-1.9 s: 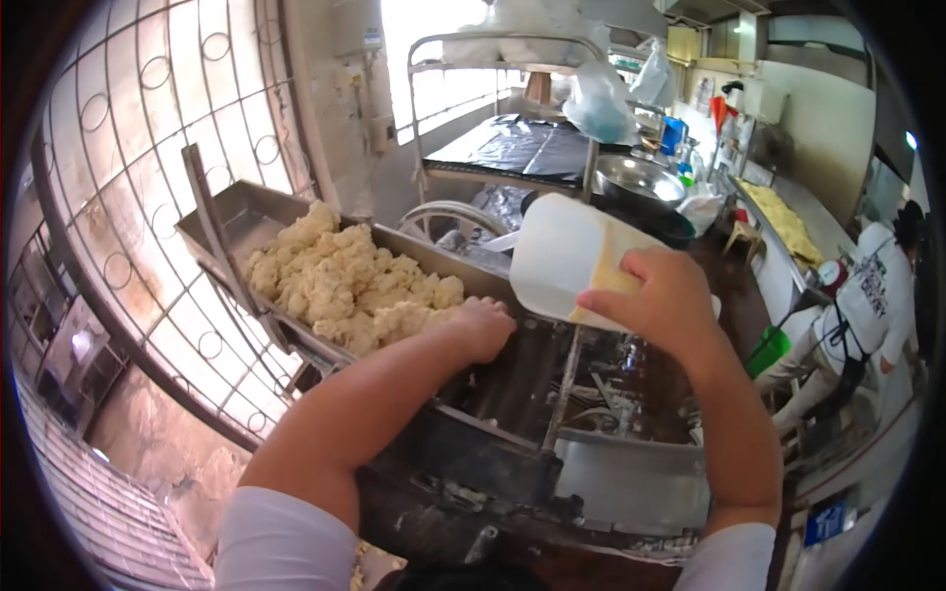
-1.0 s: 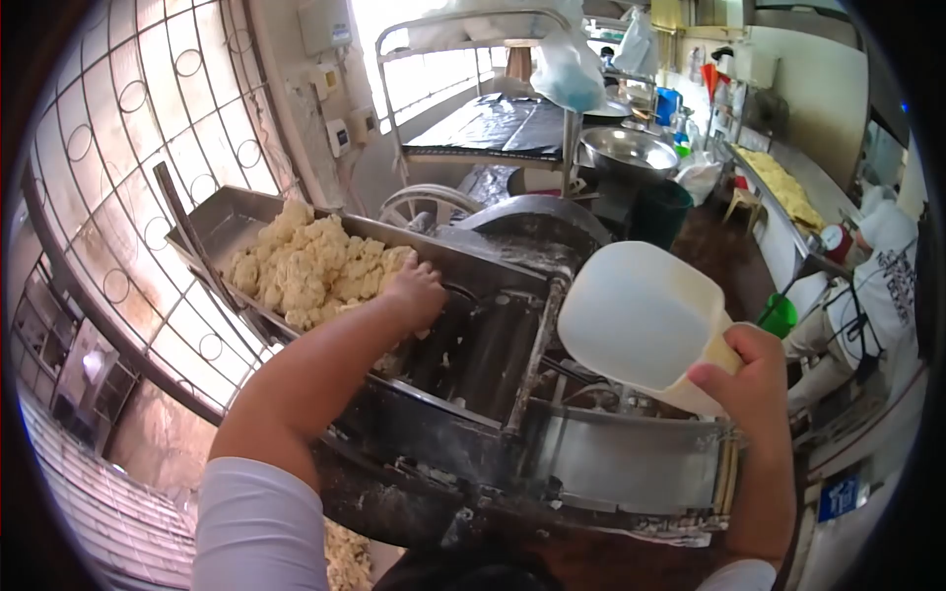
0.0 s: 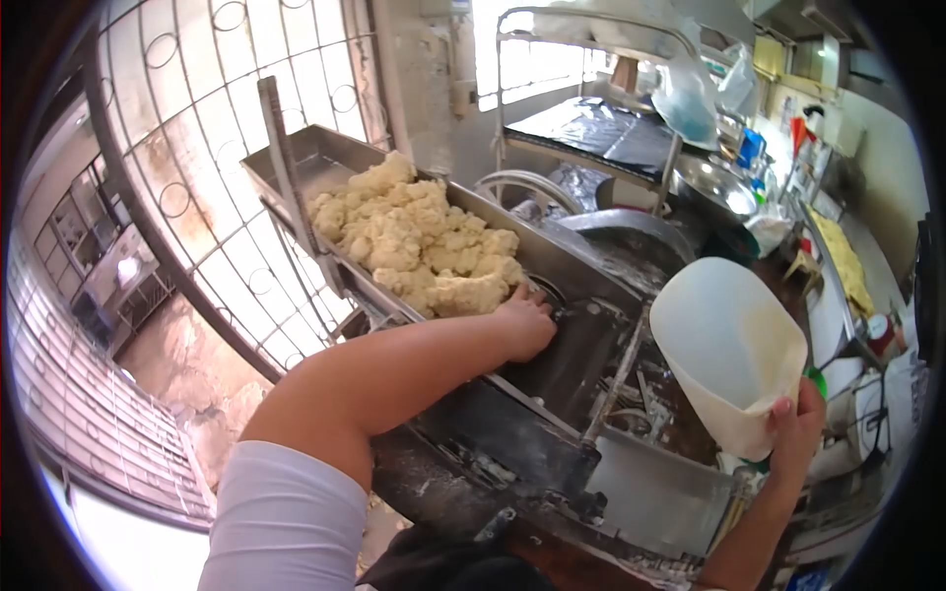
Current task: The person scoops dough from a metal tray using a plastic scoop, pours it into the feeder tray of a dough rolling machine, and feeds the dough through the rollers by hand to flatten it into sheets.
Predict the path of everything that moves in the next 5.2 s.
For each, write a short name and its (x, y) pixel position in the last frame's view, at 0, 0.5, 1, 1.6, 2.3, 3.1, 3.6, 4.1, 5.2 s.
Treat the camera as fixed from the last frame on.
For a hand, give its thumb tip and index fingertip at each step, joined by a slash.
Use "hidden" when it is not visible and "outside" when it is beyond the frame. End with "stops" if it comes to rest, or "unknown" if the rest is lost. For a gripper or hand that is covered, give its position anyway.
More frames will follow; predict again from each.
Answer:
white plastic scoop: (729, 352) (733, 388) (744, 363) (310, 449) (348, 519) (362, 541) stops
pile of crumbly dough: (414, 239) (405, 231) (388, 239) (388, 239) (388, 239) (388, 239) (388, 239) (425, 244) (424, 242)
left hand: (533, 339)/(539, 332) (527, 286)/(527, 272) (324, 446)/(306, 312) unknown
right hand: (782, 396)/(775, 396) (783, 430)/(774, 425) (798, 409)/(789, 402) outside/(321, 526) (356, 542)/(356, 531) (432, 576)/(447, 566) (531, 585)/outside (614, 553)/(614, 561) (612, 555)/(610, 563)

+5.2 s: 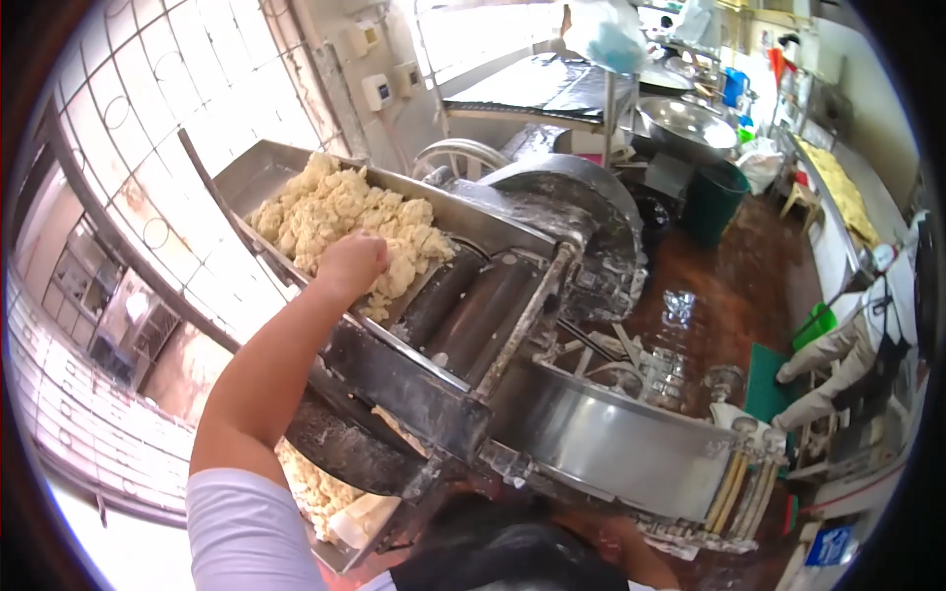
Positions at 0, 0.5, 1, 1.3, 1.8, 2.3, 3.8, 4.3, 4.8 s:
left hand: (380, 261)/(375, 260) (343, 306)/(348, 273) (448, 322)/(423, 276) (453, 310)/(408, 266) (456, 312)/(402, 271) (454, 309)/(403, 268) (323, 266)/(318, 249) (398, 284)/(374, 261) (462, 323)/(411, 278)
right hand: (600, 519)/(599, 529) (590, 532)/(591, 540) (616, 284)/(608, 309) (601, 273)/(615, 281) (562, 414)/(563, 397) (503, 480)/(512, 440) (688, 556)/(687, 557) (653, 566)/(657, 564) (639, 441)/(634, 453)

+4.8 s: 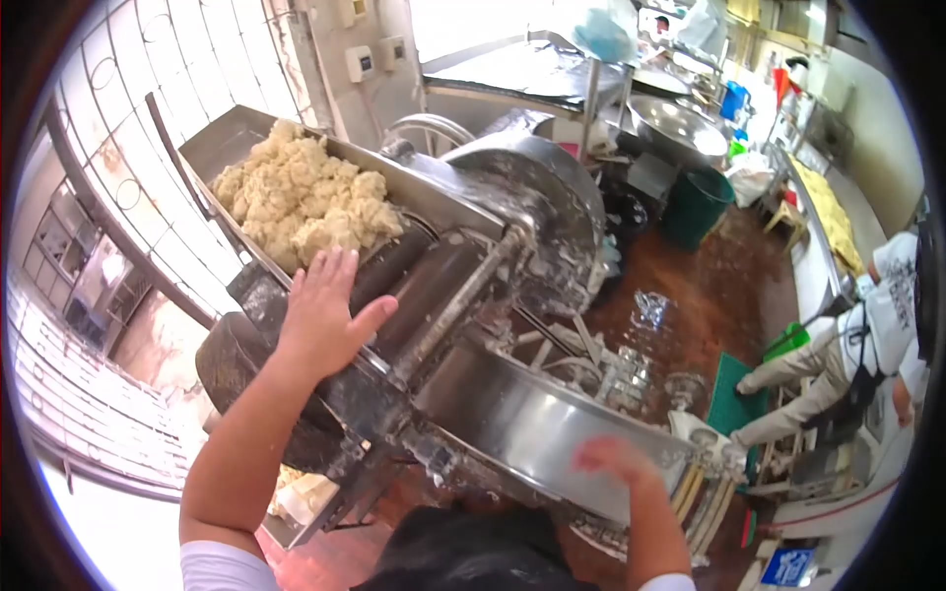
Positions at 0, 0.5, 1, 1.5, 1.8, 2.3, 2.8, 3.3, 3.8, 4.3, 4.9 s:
left hand: (389, 301)/(346, 250) (376, 271)/(322, 236) (380, 273)/(320, 235) unknown
right hand: (584, 444)/(578, 456) (533, 165)/(527, 160) (504, 173)/(496, 176) (499, 189)/(493, 192) (520, 189)/(516, 189) (596, 363)/(593, 366) (582, 516)/(587, 521) (601, 557)/(598, 544) (600, 552)/(597, 549) (607, 548)/(595, 544) (590, 512)/(597, 513)

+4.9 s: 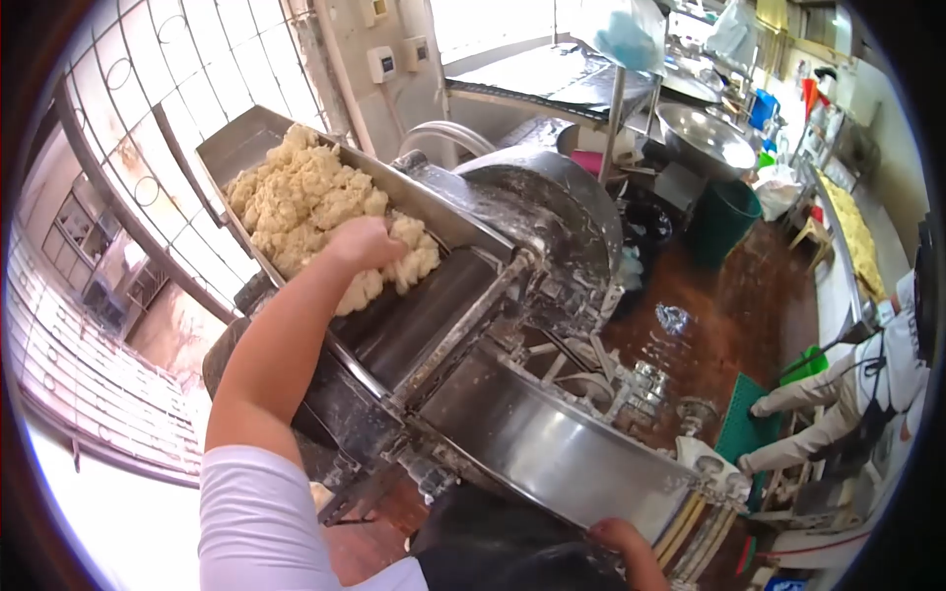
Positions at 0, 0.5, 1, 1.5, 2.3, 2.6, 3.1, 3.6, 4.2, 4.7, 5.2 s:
left hand: (397, 246)/(382, 236) (382, 230)/(359, 253) (419, 235)/(397, 262) (415, 226)/(391, 251) (416, 265)/(409, 266) (415, 238)/(399, 251) (414, 247)/(398, 266) (301, 194)/(287, 197) (322, 224)/(320, 217) (439, 226)/(420, 215) (443, 232)/(421, 235)
right hand: (585, 533)/(593, 534) (589, 482)/(593, 481) (510, 379)/(498, 392) (457, 321)/(429, 322) (465, 312)/(446, 307) (465, 314)/(445, 308) (468, 319)/(449, 313) (468, 329)/(448, 323) (461, 330)/(439, 321) (530, 383)/(514, 389) (516, 393)/(503, 401)

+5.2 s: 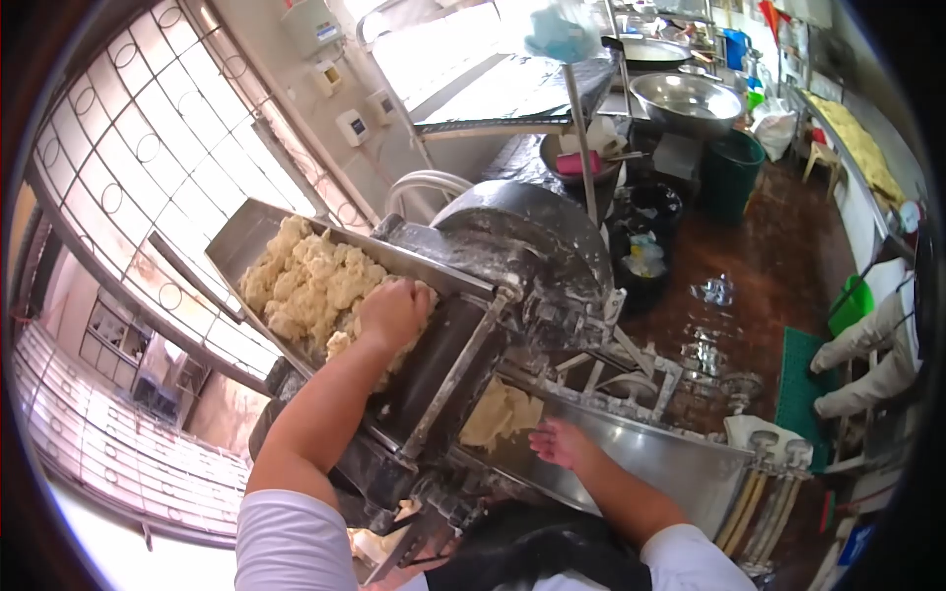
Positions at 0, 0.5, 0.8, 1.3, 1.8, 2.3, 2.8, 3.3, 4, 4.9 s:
pile of crumbly dough: (322, 288) (338, 296) (339, 292) (336, 295) (324, 293) (330, 289) (317, 295) (330, 291) (336, 303) (331, 301)
flattened dough sheet: (500, 414) (500, 414) (500, 414) (500, 412) (490, 410) (498, 405) (517, 413) (540, 429) (547, 445) (573, 456)
left hand: (427, 287)/(411, 294) (375, 325)/(357, 338) (414, 301)/(400, 317) (409, 295)/(404, 315) (375, 331)/(360, 349) (394, 355)/(384, 367) (412, 328)/(400, 364) (308, 230)/(303, 225) (362, 299)/(360, 287) (392, 356)/(382, 373)
right hand: (546, 414)/(536, 424) (611, 455)/(598, 462) (611, 449)/(600, 457) (484, 362)/(456, 372) (455, 349)/(436, 349) (495, 395)/(488, 398) (554, 430)/(554, 435) (616, 460)/(616, 466) (626, 478)/(633, 483) (700, 476)/(696, 485)

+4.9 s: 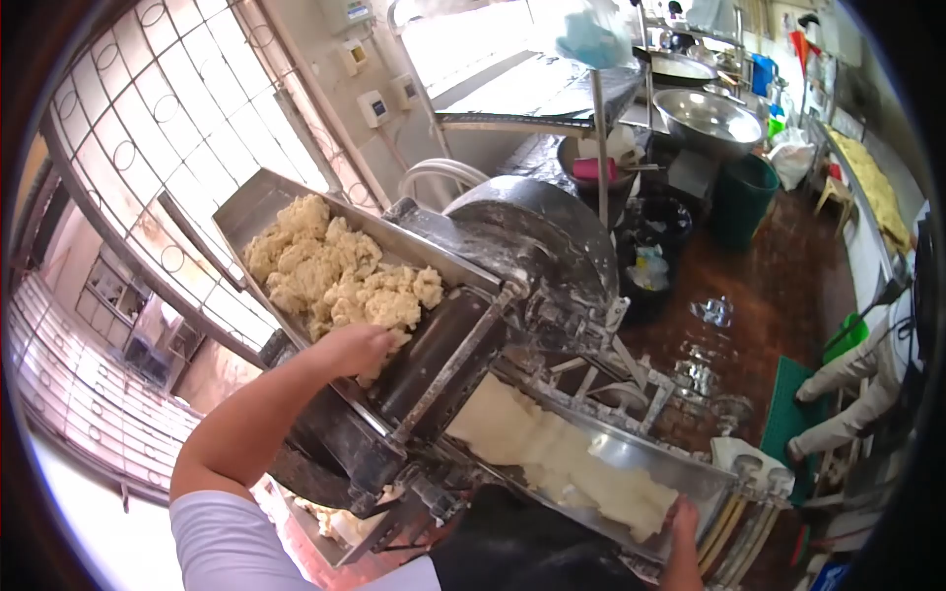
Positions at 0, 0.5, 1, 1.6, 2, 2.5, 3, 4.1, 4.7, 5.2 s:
flattened dough sheet: (562, 458) (545, 444) (545, 444) (545, 444) (504, 389) (522, 418) (519, 424) (544, 449) (553, 455) (558, 450)
left hand: (393, 340)/(380, 356) (388, 288)/(364, 277) (410, 294)/(400, 295) (406, 276)/(396, 287) (388, 287)/(372, 294) (400, 300)/(376, 298) (407, 293)/(386, 309) (418, 305)/(394, 318) (327, 274)/(308, 261) (392, 293)/(377, 265)
right hand: (681, 493)/(676, 502) (676, 510)/(673, 517) (671, 511)/(668, 514) (495, 382)/(485, 393) (458, 328)/(430, 329) (474, 376)/(462, 378) (562, 428)/(550, 427) (617, 453)/(628, 442) (581, 478)/(586, 478) (614, 471)/(614, 473)

